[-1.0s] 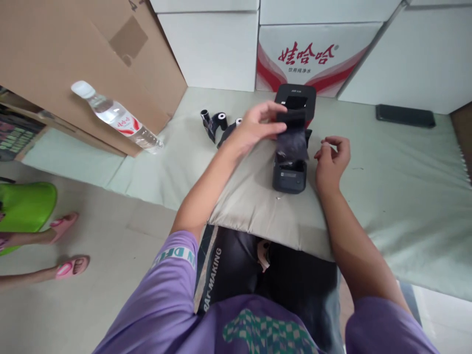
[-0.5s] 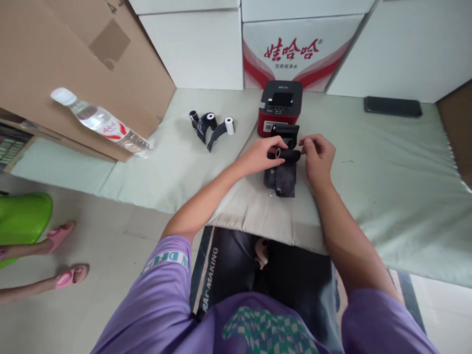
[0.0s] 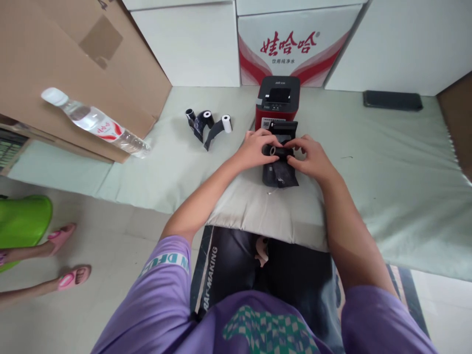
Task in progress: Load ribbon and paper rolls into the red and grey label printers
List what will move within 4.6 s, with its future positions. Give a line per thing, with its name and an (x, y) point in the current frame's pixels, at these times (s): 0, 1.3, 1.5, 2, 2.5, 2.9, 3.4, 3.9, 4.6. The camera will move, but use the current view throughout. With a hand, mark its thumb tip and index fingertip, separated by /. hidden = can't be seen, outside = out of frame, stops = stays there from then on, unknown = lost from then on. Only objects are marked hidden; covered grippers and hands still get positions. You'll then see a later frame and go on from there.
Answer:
grey label printer: (277, 167) (280, 166) (281, 167) (281, 169) (279, 169) (278, 168) (279, 160) (329, 114) (330, 124)
left hand: (274, 158)/(279, 148) (282, 169)/(276, 162) (281, 167)/(274, 164) (277, 169)/(279, 166) (285, 167)/(283, 161) (269, 151)/(273, 132) (266, 145)/(267, 131) (267, 140)/(266, 130) (260, 119)/(252, 108)
right hand: (288, 159)/(282, 150) (300, 131)/(290, 130) (299, 135)/(289, 141) (282, 155)/(277, 146) (281, 157)/(279, 141) (287, 169)/(296, 152) (262, 173)/(298, 153) (315, 128)/(362, 105) (305, 112)/(319, 93)

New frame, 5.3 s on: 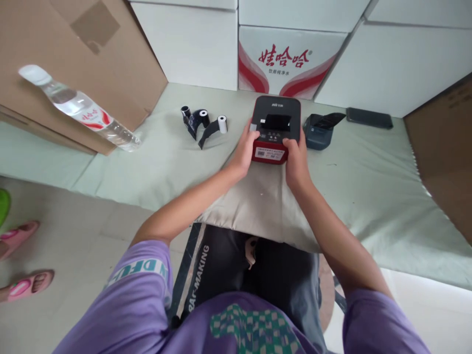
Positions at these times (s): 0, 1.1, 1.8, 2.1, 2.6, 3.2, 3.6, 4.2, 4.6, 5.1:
red label printer: (274, 129) (270, 154) stops
black ribbon roll: hidden hidden (272, 148) (272, 148) (272, 148) (273, 149) (272, 145) (158, 115) (169, 119) (177, 124)
left hand: (256, 130)/(263, 116) (252, 156)/(256, 125) (252, 156)/(252, 120) (251, 154)/(254, 123) (255, 139)/(259, 140) (261, 150)/(264, 148) (262, 150)/(269, 146) (163, 115)/(155, 104) (182, 124)/(175, 118) (192, 117)/(179, 108)

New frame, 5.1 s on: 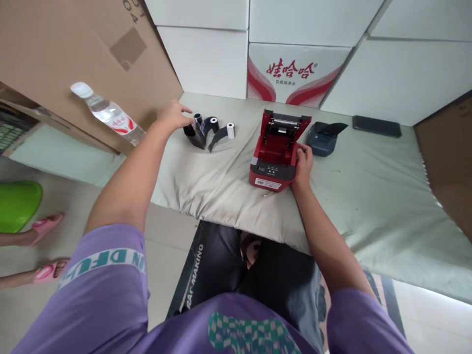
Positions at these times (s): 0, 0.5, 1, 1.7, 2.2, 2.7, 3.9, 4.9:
red label printer: (276, 159) (274, 159) (275, 160) (274, 160) (274, 160) hidden (273, 161) (283, 111)
black ribbon roll: (213, 124) (213, 114) (275, 147) (277, 155) (276, 157) (280, 160) hidden hidden
left hand: (203, 123)/(193, 115) (220, 114)/(211, 109) (273, 148)/(264, 141) (265, 155)/(267, 154) (272, 151)/(269, 153) (275, 161)/(270, 161) (257, 152)/(261, 131) (270, 109)/(274, 94)
right hand: (299, 147)/(296, 146) (299, 147)/(296, 146) (299, 147)/(297, 145) (299, 146)/(296, 145) (301, 144)/(298, 134) unknown

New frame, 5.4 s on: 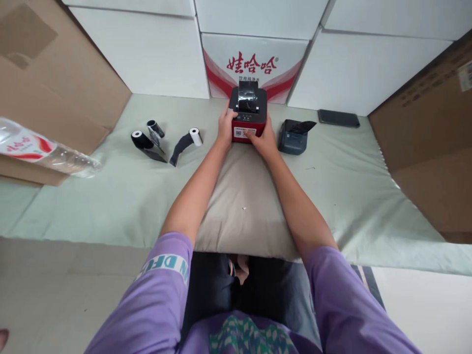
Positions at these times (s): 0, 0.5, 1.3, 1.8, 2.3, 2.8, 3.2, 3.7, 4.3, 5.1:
grey label printer: (294, 138) (294, 138) (270, 165) (252, 175) (255, 177) stops
right hand: (241, 130)/(259, 111) (297, 132)/(318, 122) (261, 177)/(279, 159) (234, 192)/(268, 162) (237, 189)/(267, 162) (240, 188)/(273, 157) (240, 187)/(275, 157) (250, 183)/(280, 156) (262, 182)/(266, 165) (253, 172)/(255, 165)

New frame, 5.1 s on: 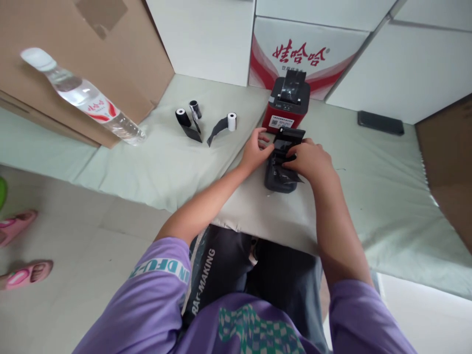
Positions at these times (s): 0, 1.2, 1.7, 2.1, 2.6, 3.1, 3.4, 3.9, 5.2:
black ribbon roll: (284, 159) (292, 147) (247, 126) (232, 115) (220, 107) stops
black ribbon roll: (183, 117) (183, 117) (183, 117) (183, 117) (183, 117) (183, 117) (183, 117) (184, 113) (292, 160)
left hand: (271, 145)/(268, 130) (271, 137)/(269, 134) (238, 111)/(240, 121) unknown
right hand: (282, 164)/(285, 158) (297, 156)/(294, 142) (246, 161)/(264, 128) (173, 242)/(163, 234) (176, 241)/(170, 237) stops

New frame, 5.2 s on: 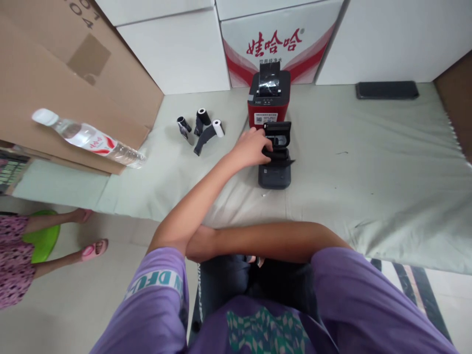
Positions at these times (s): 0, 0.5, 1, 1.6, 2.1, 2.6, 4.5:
grey label printer: (275, 168) (275, 168) (275, 168) (275, 168) (275, 168) (275, 167) (323, 111)
left hand: (267, 160)/(270, 155) (269, 155)/(269, 158) (277, 164)/(267, 162) (272, 168)/(268, 167) (272, 169)/(270, 167) (265, 152)/(267, 148) (249, 138)/(258, 141)

